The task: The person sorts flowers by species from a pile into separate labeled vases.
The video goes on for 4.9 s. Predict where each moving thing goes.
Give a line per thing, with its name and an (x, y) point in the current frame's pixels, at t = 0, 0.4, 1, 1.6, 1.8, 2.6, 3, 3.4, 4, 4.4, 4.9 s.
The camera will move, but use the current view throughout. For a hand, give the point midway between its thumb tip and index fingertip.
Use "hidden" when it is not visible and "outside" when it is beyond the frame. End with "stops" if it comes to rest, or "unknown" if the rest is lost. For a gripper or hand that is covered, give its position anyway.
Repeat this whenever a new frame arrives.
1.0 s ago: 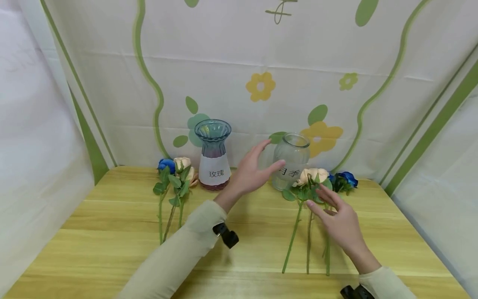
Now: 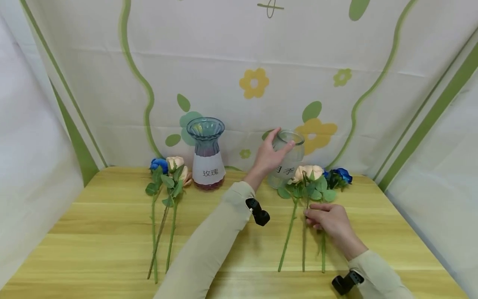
peach rose with thin dark stem: (308, 206) (306, 203) (340, 169) (365, 155) (363, 151) (333, 131) (314, 129) (302, 136) stops
right hand: (309, 210) (307, 207) (332, 172) (363, 149) (356, 144) (320, 131) (306, 133) (306, 136) (317, 160) (305, 195) (299, 206)

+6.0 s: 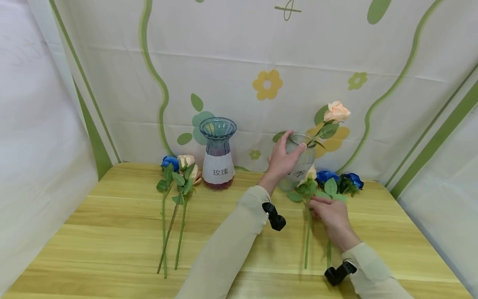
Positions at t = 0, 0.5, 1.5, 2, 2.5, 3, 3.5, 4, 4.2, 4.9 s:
peach rose with thick green stem: (310, 205) (329, 189) (379, 176) (383, 168) (381, 149) (359, 137) (337, 129) (322, 135) stops
right hand: (311, 202) (332, 183) (385, 172) (380, 161) (362, 140) (339, 133) (320, 134) (321, 148) (323, 152) (315, 162)

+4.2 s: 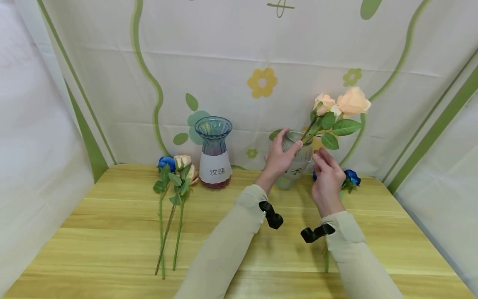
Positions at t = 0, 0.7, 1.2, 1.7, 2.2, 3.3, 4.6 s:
peach rose with thick green stem: (182, 202) (182, 202) (182, 202) (182, 202) (182, 202) (183, 203) (183, 176)
right hand: (319, 149) (312, 159) (311, 160) stops

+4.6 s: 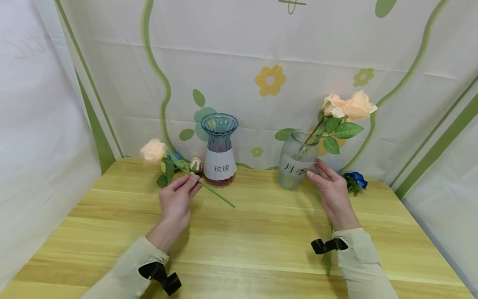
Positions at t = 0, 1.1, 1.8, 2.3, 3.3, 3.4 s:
peach rose with thick green stem: (187, 172) (225, 149) (246, 130) (259, 123) (286, 119) (289, 120)
left hand: (193, 176) (236, 147) (257, 129) (268, 123) (292, 122) (294, 122)

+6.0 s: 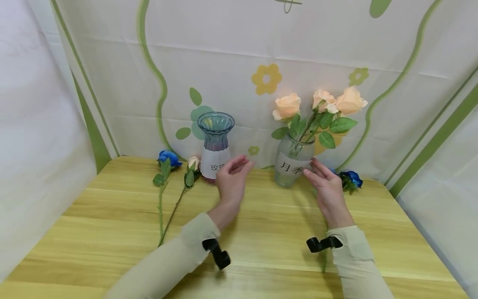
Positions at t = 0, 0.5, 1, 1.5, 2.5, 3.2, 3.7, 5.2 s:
peach rose with thin dark stem: (181, 197) (181, 197) (181, 197) (183, 198) (183, 167) (188, 143) (215, 137) (269, 119)
left hand: (248, 158) (210, 176) (182, 189) (181, 202) (188, 172) (202, 144) (225, 134) (278, 121)

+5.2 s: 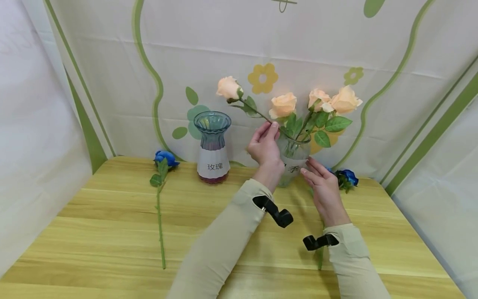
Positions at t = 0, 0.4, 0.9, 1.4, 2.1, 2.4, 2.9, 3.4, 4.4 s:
peach rose with thin dark stem: (265, 118) (284, 123) (300, 126) (303, 137) stops
left hand: (274, 120) (288, 123) (302, 128) (285, 135) (222, 148) (193, 123) (204, 114) stops
right hand: (308, 163) (308, 163) (308, 162) (309, 163) (308, 163) (308, 162) (308, 162) (314, 163) (330, 206)

